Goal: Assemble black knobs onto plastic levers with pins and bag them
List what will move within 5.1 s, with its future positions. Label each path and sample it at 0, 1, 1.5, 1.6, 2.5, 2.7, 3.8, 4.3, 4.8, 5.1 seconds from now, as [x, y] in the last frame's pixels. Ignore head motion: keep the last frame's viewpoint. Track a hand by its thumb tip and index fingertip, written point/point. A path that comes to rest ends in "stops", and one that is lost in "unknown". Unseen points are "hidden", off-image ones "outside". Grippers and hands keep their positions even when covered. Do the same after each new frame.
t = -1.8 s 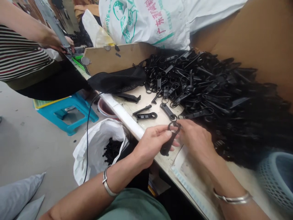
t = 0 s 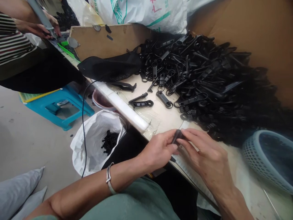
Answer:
black plastic lever: [175, 144] hidden hidden hidden [144, 105] stops
black plastic lever: hidden hidden [179, 98] [175, 121] [184, 143] [183, 142] hidden hidden hidden hidden
round black knob: [179, 134] [169, 109] [162, 107] [161, 107] [152, 105] stops
left hand: [182, 148]/[193, 136] [167, 114]/[168, 113] [156, 102]/[155, 100] [169, 108]/[168, 103] [192, 147]/[194, 138] [190, 147]/[194, 136] unknown
right hand: [184, 139]/[181, 132] [174, 110]/[173, 108] [182, 112]/[181, 104] [187, 127]/[181, 120] [204, 145]/[201, 144] [203, 144]/[201, 139] unknown

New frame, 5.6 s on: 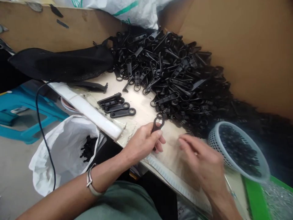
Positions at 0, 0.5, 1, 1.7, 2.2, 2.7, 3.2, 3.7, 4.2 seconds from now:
black plastic lever: [156, 130] [161, 146] [160, 151] [169, 147] [159, 132] [143, 125] [130, 119] stops
round black knob: hidden [178, 146] [166, 138] [172, 146] [161, 131] [152, 125] [145, 121] [140, 117] [140, 117]
round black knob: hidden hidden hidden hidden hidden [161, 116] [185, 136] [183, 139] [178, 140]
left hand: [165, 131]/[165, 132] [166, 150]/[172, 139] [168, 156]/[179, 143] [171, 152]/[176, 153] [158, 136]/[158, 139] [140, 106]/[144, 110] [165, 98]/[170, 100] [183, 152]/[194, 143] [172, 153]/[181, 147]
right hand: [180, 140]/[177, 136] [181, 151]/[179, 148] [169, 144]/[169, 134] [172, 152]/[169, 145] [158, 133]/[163, 150] [170, 119]/[164, 118] [188, 139]/[188, 134] [184, 145]/[188, 135] [179, 147]/[178, 139]

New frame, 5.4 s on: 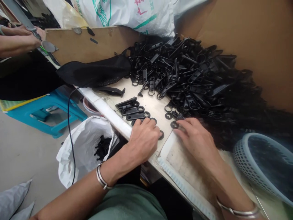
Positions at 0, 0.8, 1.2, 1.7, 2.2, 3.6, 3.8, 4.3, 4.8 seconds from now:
black plastic lever: [154, 136] [147, 122] stops
black plastic lever: hidden [213, 94] [182, 159] [182, 168] [180, 168] hidden [151, 134] stops
black plastic lever: hidden hidden hidden hidden hidden [191, 117] [178, 156] [178, 153] [181, 160]
round black knob: [160, 134] [155, 120] stops
round black knob: [174, 125] [192, 150] [202, 164] [194, 156] [187, 154] hidden [158, 130] stops
round black knob: hidden hidden hidden hidden hidden hidden hidden [207, 122] [193, 151]
left hand: [160, 132]/[155, 137] [199, 99]/[199, 100] [183, 136]/[187, 146] [193, 153]/[199, 157] [193, 158]/[200, 161] [171, 114]/[170, 114] [197, 146]/[192, 155] [189, 159]/[188, 146] [193, 166]/[195, 151]

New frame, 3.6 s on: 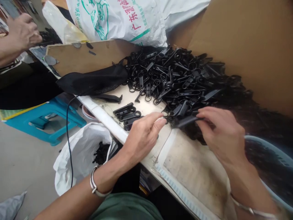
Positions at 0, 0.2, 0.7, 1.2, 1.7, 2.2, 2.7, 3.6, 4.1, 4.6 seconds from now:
black plastic lever: [185, 122] [173, 161] [173, 158] [177, 165] [177, 165] [180, 164] [183, 168] [167, 141] hidden hidden
round black knob: hidden hidden [201, 126] [190, 155] [191, 160] [187, 156] [188, 167] [170, 139] hidden hidden
left hand: [165, 120]/[165, 120] [190, 150]/[187, 160] [184, 164]/[184, 150] [188, 171]/[191, 155] [188, 177]/[194, 156] [186, 174]/[198, 156] [189, 175]/[195, 172] [169, 142]/[171, 147] [151, 121]/[154, 118] [188, 145]/[187, 142]
right hand: [198, 120]/[195, 119] [193, 152]/[188, 148] [199, 129]/[198, 125] [197, 159]/[188, 154] [195, 164]/[194, 153] [189, 162]/[190, 154] [189, 170]/[187, 179] [168, 141]/[165, 151] [189, 110]/[181, 105] [182, 150]/[181, 159]

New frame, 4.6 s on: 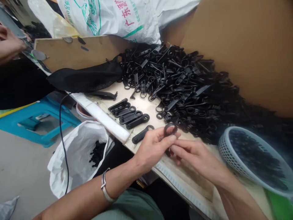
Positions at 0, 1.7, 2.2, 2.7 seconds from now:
black plastic lever: [169, 138] [165, 159] [168, 151] [166, 150]
left hand: [180, 136]/[179, 133] [176, 165]/[184, 151] [180, 158]/[180, 155] [171, 155]/[176, 155]
right hand: [175, 141]/[174, 151] [174, 152]/[174, 148] unknown

